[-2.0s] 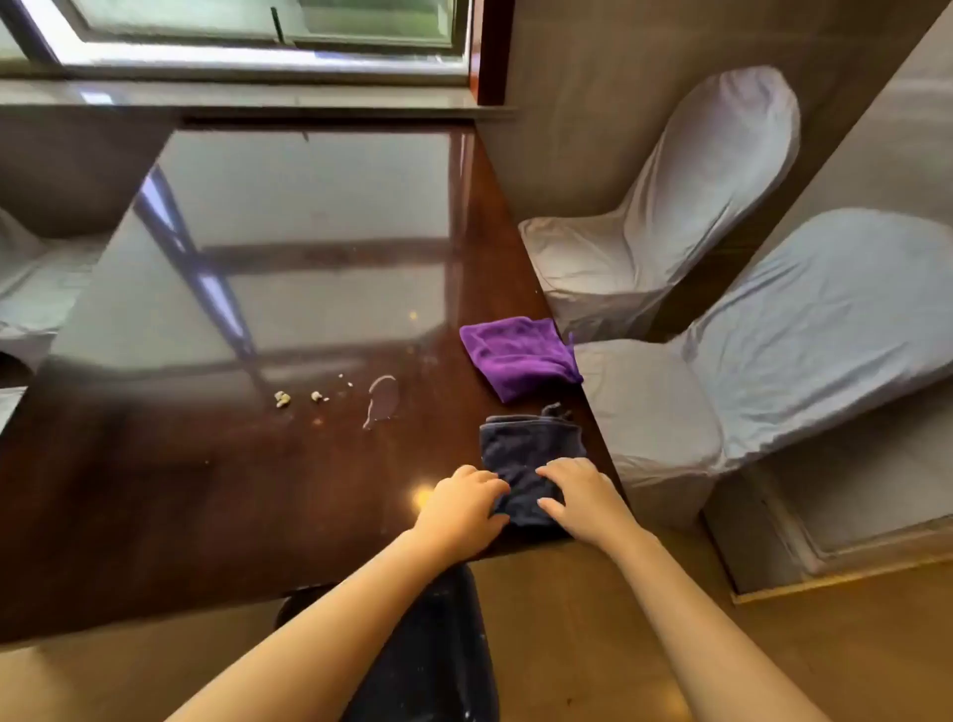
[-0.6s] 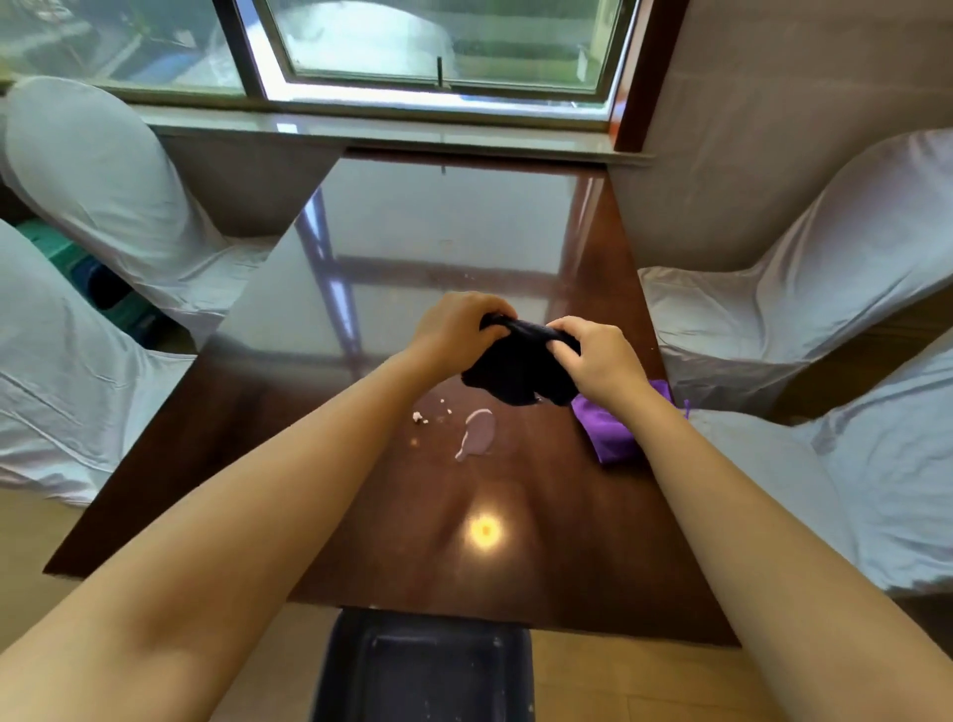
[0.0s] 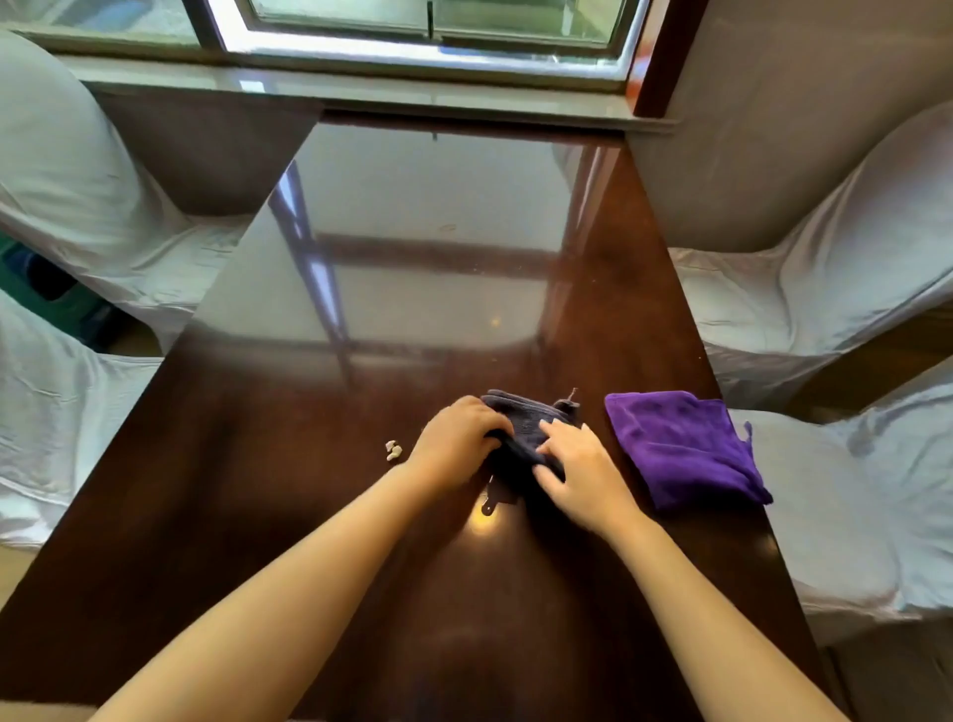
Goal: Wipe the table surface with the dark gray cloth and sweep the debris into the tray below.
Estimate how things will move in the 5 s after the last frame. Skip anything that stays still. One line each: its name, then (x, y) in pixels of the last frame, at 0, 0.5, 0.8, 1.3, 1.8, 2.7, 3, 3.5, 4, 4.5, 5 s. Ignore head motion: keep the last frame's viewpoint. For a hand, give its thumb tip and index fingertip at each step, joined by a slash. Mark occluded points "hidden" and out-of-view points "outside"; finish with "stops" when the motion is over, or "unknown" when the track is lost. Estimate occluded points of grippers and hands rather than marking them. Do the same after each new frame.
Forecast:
dark gray cloth: (526, 439) (518, 449) (492, 431) (451, 404) (415, 445) (410, 637) (424, 683) outside outside outside outside
left hand: (495, 437)/(509, 429) (339, 465)/(319, 424) (340, 470)/(320, 430) (337, 471)/(315, 429) (332, 476)/(318, 432) (304, 546)/(285, 499) (303, 546)/(286, 500) (305, 543)/(288, 498) (307, 544)/(287, 498) (306, 543)/(287, 498) outside
right hand: (537, 468)/(535, 455) (484, 476)/(494, 424) (454, 452)/(466, 407) (429, 394)/(424, 373) (400, 449)/(377, 421) (394, 662)/(358, 617) outside/(372, 690) outside outside outside outside

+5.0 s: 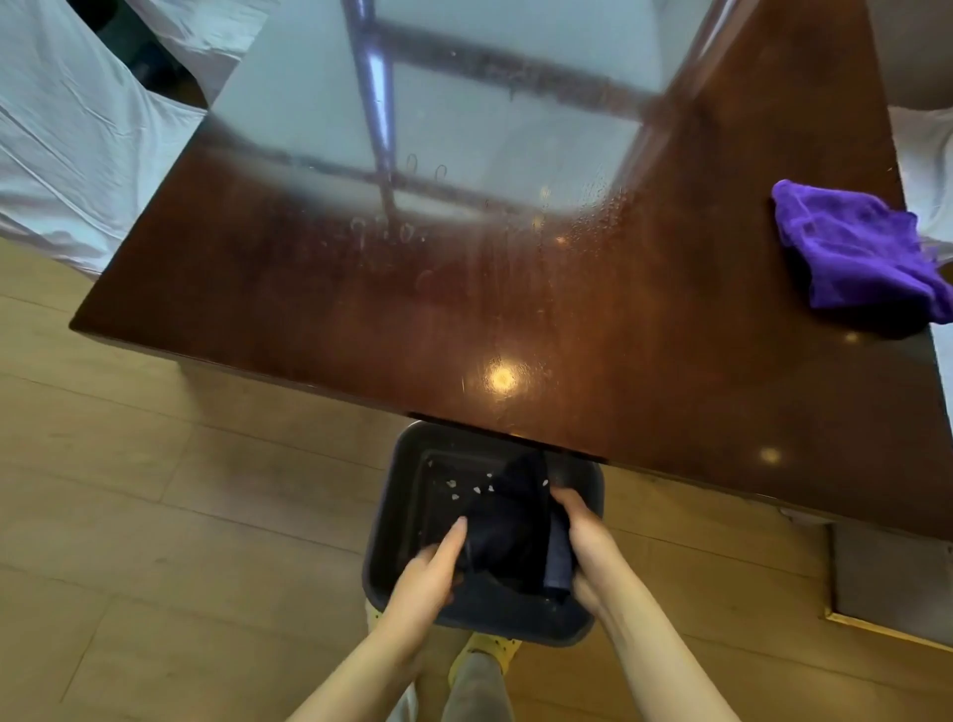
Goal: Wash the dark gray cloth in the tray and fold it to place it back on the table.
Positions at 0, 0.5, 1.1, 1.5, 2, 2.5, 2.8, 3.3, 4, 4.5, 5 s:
dark gray cloth: (515, 531) (504, 544) (502, 555) (494, 550) (494, 546) (500, 550) (519, 523) (676, 543) (910, 366) (858, 410) (864, 413)
left hand: (471, 525)/(469, 542) (472, 516)/(481, 502) (476, 521)/(478, 522) (487, 529)/(489, 521) (488, 534)/(492, 523) (482, 543)/(482, 527) (498, 543)/(479, 470) (731, 556)/(749, 539) (912, 375)/(913, 352) (928, 415)/(877, 409) (850, 302)/(850, 255)
right hand: (547, 481)/(520, 493) (539, 505)/(530, 509) (549, 509)/(535, 521) (501, 517)/(497, 509) (524, 504)/(521, 494) (546, 508)/(547, 501) (526, 519)/(514, 502) (711, 592)/(708, 555) outside (948, 420)/(932, 412) (897, 286)/(883, 260)

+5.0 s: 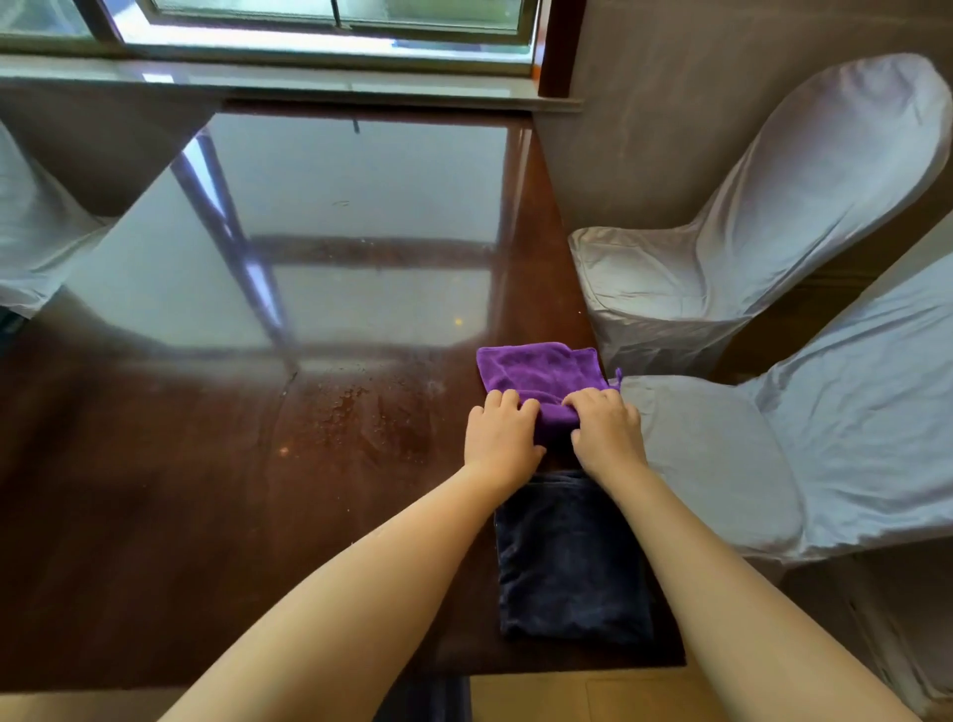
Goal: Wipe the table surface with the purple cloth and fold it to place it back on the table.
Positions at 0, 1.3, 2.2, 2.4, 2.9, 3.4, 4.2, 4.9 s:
purple cloth: (542, 383) (394, 369) (388, 425) (394, 383) (305, 374) (362, 376) (277, 460) (187, 372)
left hand: (543, 444)/(534, 403) (339, 376)/(361, 362) (181, 430)/(169, 388) (179, 429)/(165, 386) (179, 430)/(167, 386) (164, 444)/(151, 395) (104, 495)/(75, 450) (104, 497)/(69, 450)
right hand: (578, 420)/(566, 399) (415, 403)/(414, 383) (326, 451)/(342, 395) (330, 395)/(354, 352) (237, 396)/(250, 354) (299, 387)/(326, 352) (195, 482)/(214, 427) (104, 404)/(127, 360)

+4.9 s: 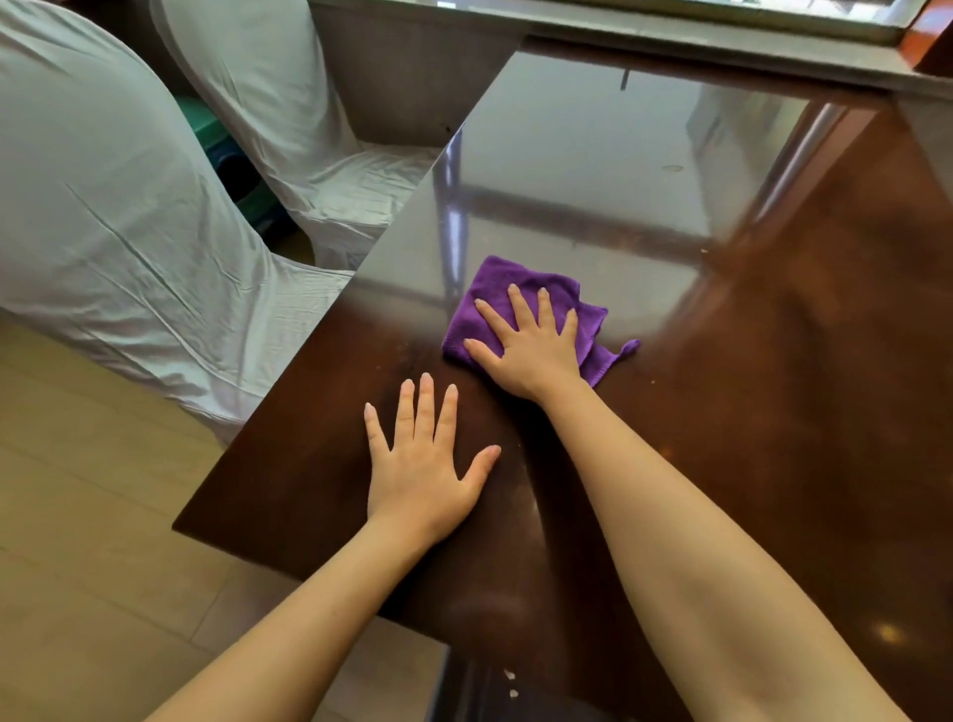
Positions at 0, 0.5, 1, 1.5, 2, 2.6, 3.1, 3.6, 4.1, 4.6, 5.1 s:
purple cloth: (526, 323) (563, 408) (757, 610) (725, 660) (571, 609) (501, 517) (403, 477) (395, 481) (564, 533) outside outside
left hand: (491, 445)/(446, 380) (472, 485)/(427, 417) (473, 491)/(428, 426) (471, 490)/(427, 425) (458, 499)/(432, 426) (370, 487)/(358, 420) (324, 549)/(346, 458) (287, 572)/(311, 525) (521, 472)/(523, 458) outside outside
right hand: (468, 339)/(483, 296) (505, 429)/(518, 377) (684, 630)/(698, 540) (634, 649)/(680, 574) (486, 608)/(533, 535) (416, 525)/(448, 457) (341, 528)/(369, 431) (409, 557)/(395, 495) (646, 512)/(650, 484) outside outside

